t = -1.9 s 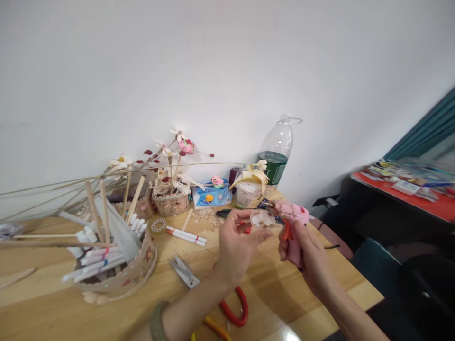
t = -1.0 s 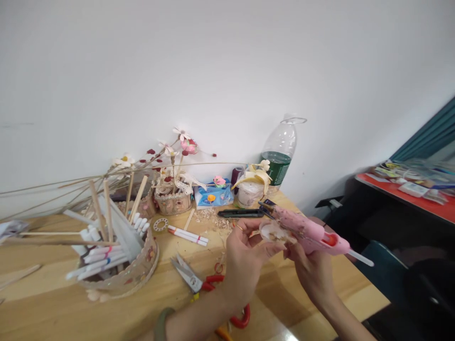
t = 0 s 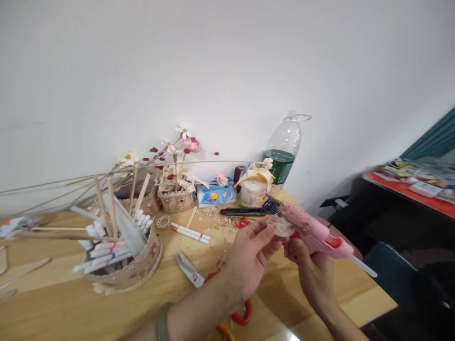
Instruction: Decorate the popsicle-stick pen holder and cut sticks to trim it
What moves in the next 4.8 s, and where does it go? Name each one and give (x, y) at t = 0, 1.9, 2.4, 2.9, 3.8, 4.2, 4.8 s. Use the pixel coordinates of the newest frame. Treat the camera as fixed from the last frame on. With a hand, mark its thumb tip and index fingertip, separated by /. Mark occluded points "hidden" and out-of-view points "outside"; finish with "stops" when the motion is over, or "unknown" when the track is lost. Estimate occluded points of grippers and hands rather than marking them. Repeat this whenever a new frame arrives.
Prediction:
pink hot glue gun: (315, 235) (304, 246) (301, 251) (304, 265) (312, 238) (314, 242) (315, 245)
small translucent plastic cap with dried glue: (280, 227) (261, 219) (258, 218) (248, 207) (274, 226) (276, 231) (273, 228)
left hand: (278, 226)/(277, 219) (274, 221)/(267, 219) (269, 216)/(263, 215) (256, 204)/(251, 207) (281, 232)/(269, 219) (287, 238)/(274, 221) (282, 232)/(277, 223)
right hand: (292, 233)/(291, 252) (286, 245)/(283, 233) (299, 252)/(296, 242) (298, 251)/(298, 255) (299, 242)/(291, 261) (291, 245)/(289, 258) (289, 246)/(288, 249)

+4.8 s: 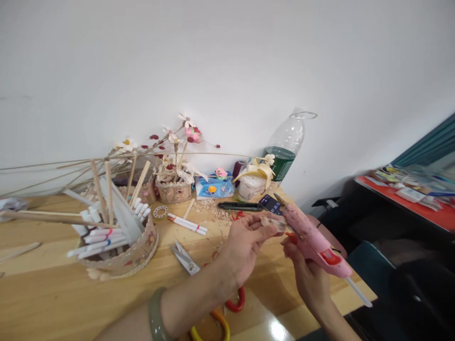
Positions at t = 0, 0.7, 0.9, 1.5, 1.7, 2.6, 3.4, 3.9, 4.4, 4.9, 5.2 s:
pink hot glue gun: (311, 241) (310, 243) (309, 243) (308, 244) (308, 245) (309, 234) (295, 236) (296, 238) (302, 244) stops
small translucent plastic cap with dried glue: (274, 223) (271, 221) (270, 220) (268, 220) (268, 220) (272, 221) (265, 214) (272, 219) (284, 240) (289, 244) (285, 237)
left hand: (283, 226)/(277, 217) (279, 225)/(276, 219) (279, 224)/(276, 217) (277, 223)/(273, 218) (278, 223)/(273, 218) (283, 225)/(271, 214) (270, 214)/(266, 212) (280, 224)/(270, 211) (304, 258)/(279, 226) (311, 264)/(280, 228) (309, 257)/(279, 224)
right hand: (287, 240)/(284, 243) (286, 242)/(280, 240) (285, 243)/(281, 242) (286, 246)/(286, 247) (288, 246)/(288, 246) (297, 238)/(293, 253) (301, 232)/(292, 243) (301, 232)/(299, 247) (301, 235)/(307, 274) (306, 237)/(297, 275) (305, 233)/(298, 270)

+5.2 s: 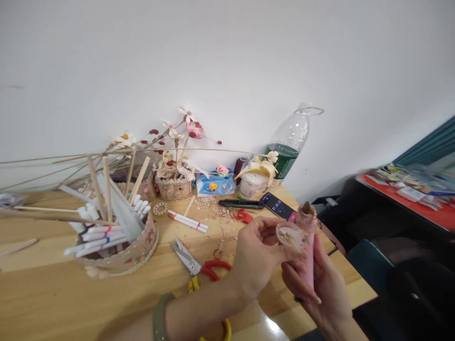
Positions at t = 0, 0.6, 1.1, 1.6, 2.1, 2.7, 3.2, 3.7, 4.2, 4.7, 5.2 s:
pink hot glue gun: (306, 243) (311, 246) (319, 243) (321, 244) (304, 234) (304, 241) (304, 244) (310, 234) (318, 238) (321, 239) (324, 239)
small translucent plastic cap with dried glue: (291, 238) (293, 240) (294, 239) (276, 215) (284, 227) (288, 236) (289, 236) (288, 234) (289, 235) (291, 236) (290, 231)
left hand: (317, 259)/(285, 224) (317, 259)/(286, 225) (318, 260)/(289, 225) (288, 224)/(272, 208) (299, 245)/(277, 215) (309, 255)/(281, 223) (309, 257)/(280, 221) (311, 251)/(279, 223) (308, 249)/(282, 224) (309, 247)/(283, 224) (308, 239)/(285, 220)
right hand: (311, 233)/(303, 271) (318, 238)/(302, 274) (326, 243)/(297, 249) (331, 240)/(310, 252) (303, 234)/(311, 254) (301, 234)/(309, 274) (308, 238)/(300, 271) (318, 234)/(288, 238) (321, 244)/(293, 258) (323, 245)/(300, 268) (326, 249)/(303, 271)

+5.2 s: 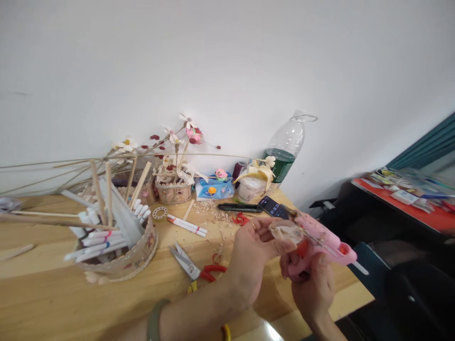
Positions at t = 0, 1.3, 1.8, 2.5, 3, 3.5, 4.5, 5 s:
pink hot glue gun: (319, 242) hidden (307, 238) (305, 236) (301, 237) (297, 238) (309, 238) (310, 244)
small translucent plastic cap with dried glue: (287, 233) (281, 231) (289, 245) (278, 230) (287, 245) (249, 202) (291, 243) (286, 237)
left hand: (303, 241)/(281, 222) (292, 235)/(277, 222) (311, 255)/(285, 233) (295, 238)/(271, 221) (306, 253)/(287, 237) (258, 203)/(248, 202) (314, 261)/(286, 233) (301, 245)/(280, 225)

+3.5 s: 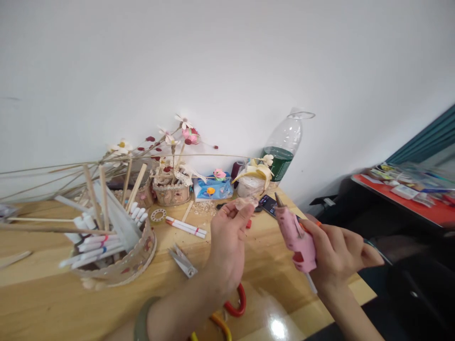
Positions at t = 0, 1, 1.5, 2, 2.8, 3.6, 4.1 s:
pink hot glue gun: (296, 238) (309, 237) (310, 243) (314, 241) (322, 236) (283, 229) (288, 231)
small translucent plastic cap with dried glue: (247, 203) (290, 243) (284, 237) (271, 220) (256, 247) hidden hidden
left hand: (256, 203)/(246, 203) (313, 262)/(285, 233) (300, 245)/(279, 226) (288, 238)/(263, 209) (249, 253)/(261, 242) (298, 257)/(294, 242) (309, 259)/(298, 255)
right hand: (311, 229)/(303, 222) (291, 227)/(291, 223) (300, 231)/(297, 230) unknown

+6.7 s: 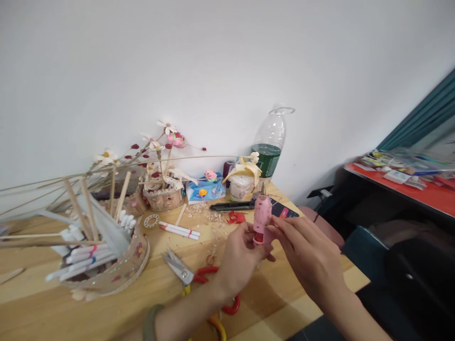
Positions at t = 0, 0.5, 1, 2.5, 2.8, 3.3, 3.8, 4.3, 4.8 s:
pink hot glue gun: (262, 219) (256, 220) (259, 219) (293, 243) (285, 241) (284, 238) stops
left hand: (283, 242)/(266, 235) (277, 242)/(262, 235) (273, 237)/(263, 230) (243, 240)/(253, 221) (252, 242)/(252, 220) (236, 240)/(245, 220) (191, 298)/(203, 304) (116, 316)/(137, 312) (172, 292)/(179, 283)
right hand: (275, 228)/(272, 220) (269, 220)/(265, 220) (281, 213)/(278, 219) (295, 248)/(289, 246) (288, 247)/(282, 249) (288, 251)/(290, 246) unknown

